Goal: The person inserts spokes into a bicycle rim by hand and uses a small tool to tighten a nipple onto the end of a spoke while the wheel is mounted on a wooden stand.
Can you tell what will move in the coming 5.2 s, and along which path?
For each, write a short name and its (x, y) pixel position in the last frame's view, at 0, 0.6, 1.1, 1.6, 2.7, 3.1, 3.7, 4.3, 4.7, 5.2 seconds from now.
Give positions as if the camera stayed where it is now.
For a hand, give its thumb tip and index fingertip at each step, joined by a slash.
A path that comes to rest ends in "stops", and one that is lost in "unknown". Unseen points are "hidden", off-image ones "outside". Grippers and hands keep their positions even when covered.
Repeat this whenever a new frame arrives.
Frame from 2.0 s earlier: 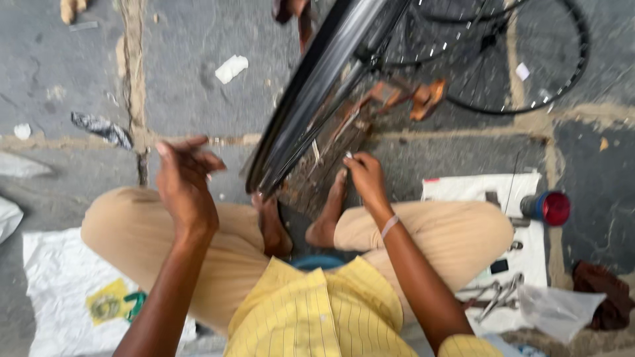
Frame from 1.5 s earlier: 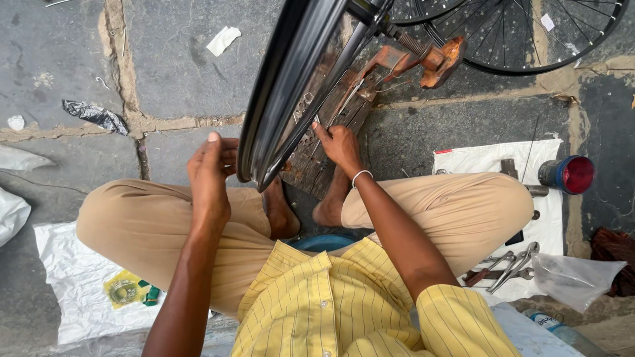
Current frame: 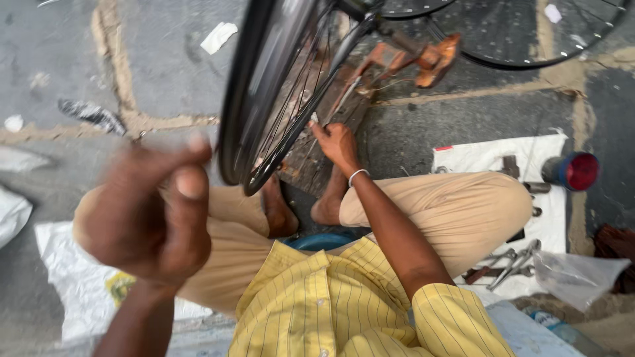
black spoked bicycle wheel: (293, 69) (293, 72) (285, 82) (277, 85) (315, 30) (342, 14) (319, 73) (316, 73) (297, 70) (270, 95)
small round metal spoke wrench: (314, 118) (314, 124) (312, 123) (310, 121) (296, 142) (283, 162) hidden hidden hidden (253, 195)
left hand: (199, 185)/(186, 162) (274, 129)/(236, 92) (253, 188)/(244, 177) (282, 203)/(252, 175) (262, 195)/(206, 145) (244, 114)/(267, 101) (275, 179)/(257, 165) (233, 172)/(277, 173) (253, 205)/(265, 189) (255, 182)/(244, 180)
right hand: (310, 127)/(331, 146) (311, 129)/(332, 148) (308, 129)/(330, 149) (306, 128)/(328, 148) (258, 164)/(254, 141) (285, 170)/(280, 119) (289, 171)/(292, 167) (249, 220)/(256, 206) (251, 211)/(259, 201) (269, 188)/(271, 168)

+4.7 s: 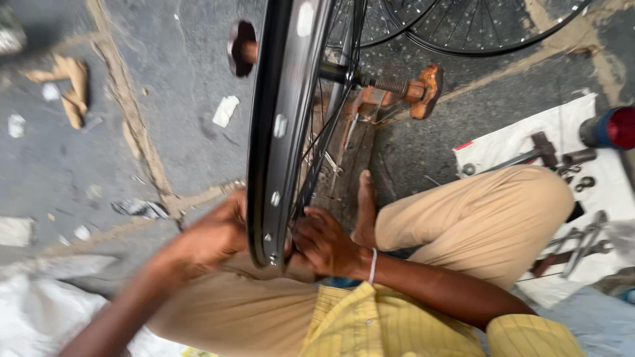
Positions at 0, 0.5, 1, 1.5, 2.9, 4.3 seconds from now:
black spoked bicycle wheel: (298, 109) (280, 137) (271, 132) (279, 132) (290, 138) (308, 118)
small round metal spoke wrench: hidden (283, 237) (291, 215) (290, 217) (286, 246) hidden
left hand: (282, 251)/(292, 230) (281, 226)/(273, 223) (291, 199)/(281, 210) (294, 221)/(294, 204) (271, 234)/(287, 216) (288, 235)/(280, 224)
right hand: (288, 248)/(293, 237) (302, 220)/(299, 200) (297, 230)/(299, 212) (298, 232)/(303, 212) (288, 269)/(296, 248) (295, 248)/(297, 234)

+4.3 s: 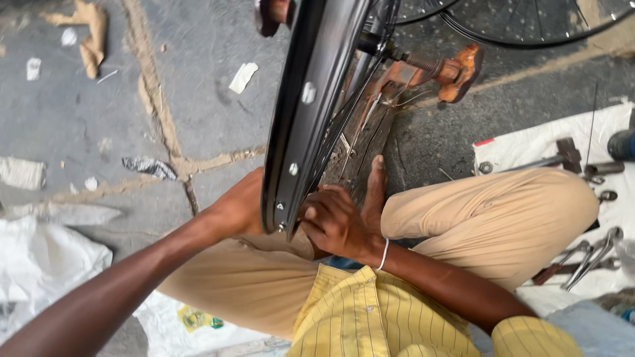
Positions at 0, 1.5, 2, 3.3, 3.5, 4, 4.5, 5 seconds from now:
black spoked bicycle wheel: (322, 94) (298, 84) (293, 91) (284, 113) (278, 113) (287, 108) (308, 121) (292, 104)
left hand: (294, 212)/(287, 200) (265, 190)/(274, 187) (294, 200)/(288, 182) (295, 217)/(274, 201) (307, 222)/(281, 201) (286, 226)/(271, 220) (294, 205)/(246, 180) (300, 212)/(288, 199)
right hand: (300, 225)/(302, 212) (333, 141)/(358, 155) stops

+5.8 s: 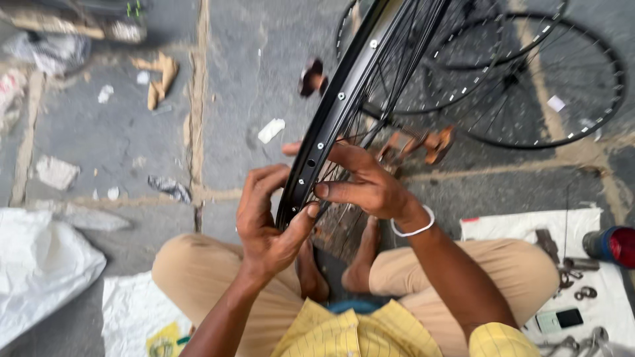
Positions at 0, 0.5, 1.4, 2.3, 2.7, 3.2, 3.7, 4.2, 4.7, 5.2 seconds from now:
black spoked bicycle wheel: (362, 89) (364, 77) (368, 80) (370, 78) (364, 78) (358, 80) (374, 77) (373, 73) (355, 87) (372, 85)
small round metal spoke wrench: hidden hidden hidden hidden (333, 149) hidden hidden hidden (386, 93) (380, 115)
left hand: (313, 205)/(287, 170) (315, 192)/(291, 149) (327, 190)/(300, 155) (323, 180)/(299, 134) (321, 183)/(300, 137) (321, 176)/(299, 129) (342, 179)/(325, 116) (341, 178)/(314, 131) (288, 138)/(261, 83) (326, 204)/(300, 162)
right hand: (316, 193)/(298, 156) (310, 185)/(324, 153) (317, 158)/(327, 140) (333, 172)/(322, 129) (322, 154)/(329, 125) (302, 140)/(316, 123) (338, 149)/(343, 112) (334, 131)/(344, 112) (376, 127)/(384, 107) (328, 197)/(312, 153)

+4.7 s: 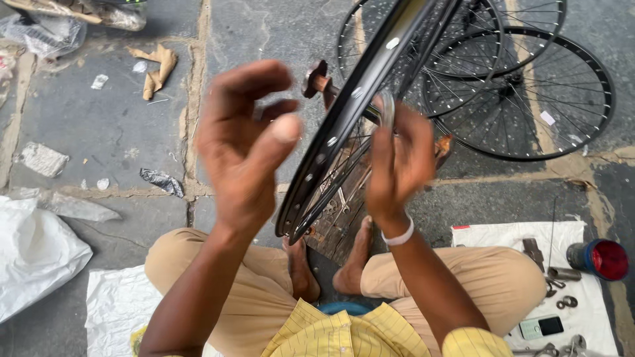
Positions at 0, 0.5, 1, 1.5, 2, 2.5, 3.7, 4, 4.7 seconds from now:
black spoked bicycle wheel: (362, 99) (374, 100) (369, 94) (389, 89) (380, 89) (380, 91) (389, 89) (387, 96) (389, 99)
small round metal spoke wrench: (386, 109) (380, 129) (374, 149) (368, 169) (350, 176) hidden (356, 160) (355, 164) (356, 179)
left hand: (295, 143)/(270, 89) (322, 213)/(299, 170) (324, 207)/(302, 163) (344, 209)/(331, 141) (335, 205)/(315, 147) (325, 215)/(308, 147) (341, 196)/(328, 148) (338, 201)/(323, 164) (344, 209)/(342, 186)
right hand: (375, 141)/(383, 122) (324, 207)/(311, 162) (319, 179)/(319, 155) (347, 161)/(356, 138) (323, 165)/(337, 141) (345, 169)/(353, 148) (357, 163)/(341, 148) (359, 169)/(349, 150) (348, 185)/(353, 159)

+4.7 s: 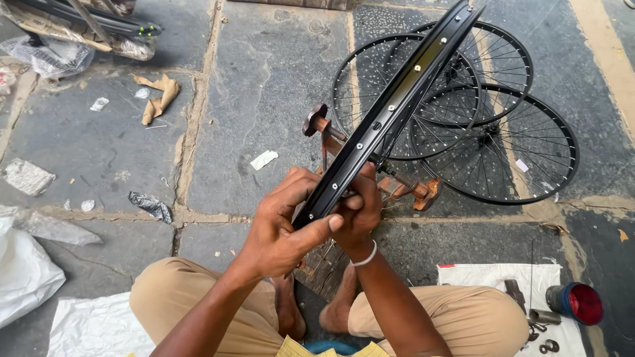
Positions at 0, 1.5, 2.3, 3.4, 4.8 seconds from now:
black spoked bicycle wheel: (382, 124) (347, 159) (338, 182) (345, 183) (324, 177)
small round metal spoke wrench: (348, 195) (382, 234) hidden (286, 273) (291, 280)
left hand: (339, 223)/(337, 201) (252, 176)/(264, 179) (298, 217)/(294, 216) (302, 220)/(295, 216) (304, 224)/(299, 217)
right hand: (341, 201)/(346, 177) (387, 233)/(383, 232) (348, 313)/(336, 298) (266, 277)/(288, 273) (266, 273)/(288, 282)

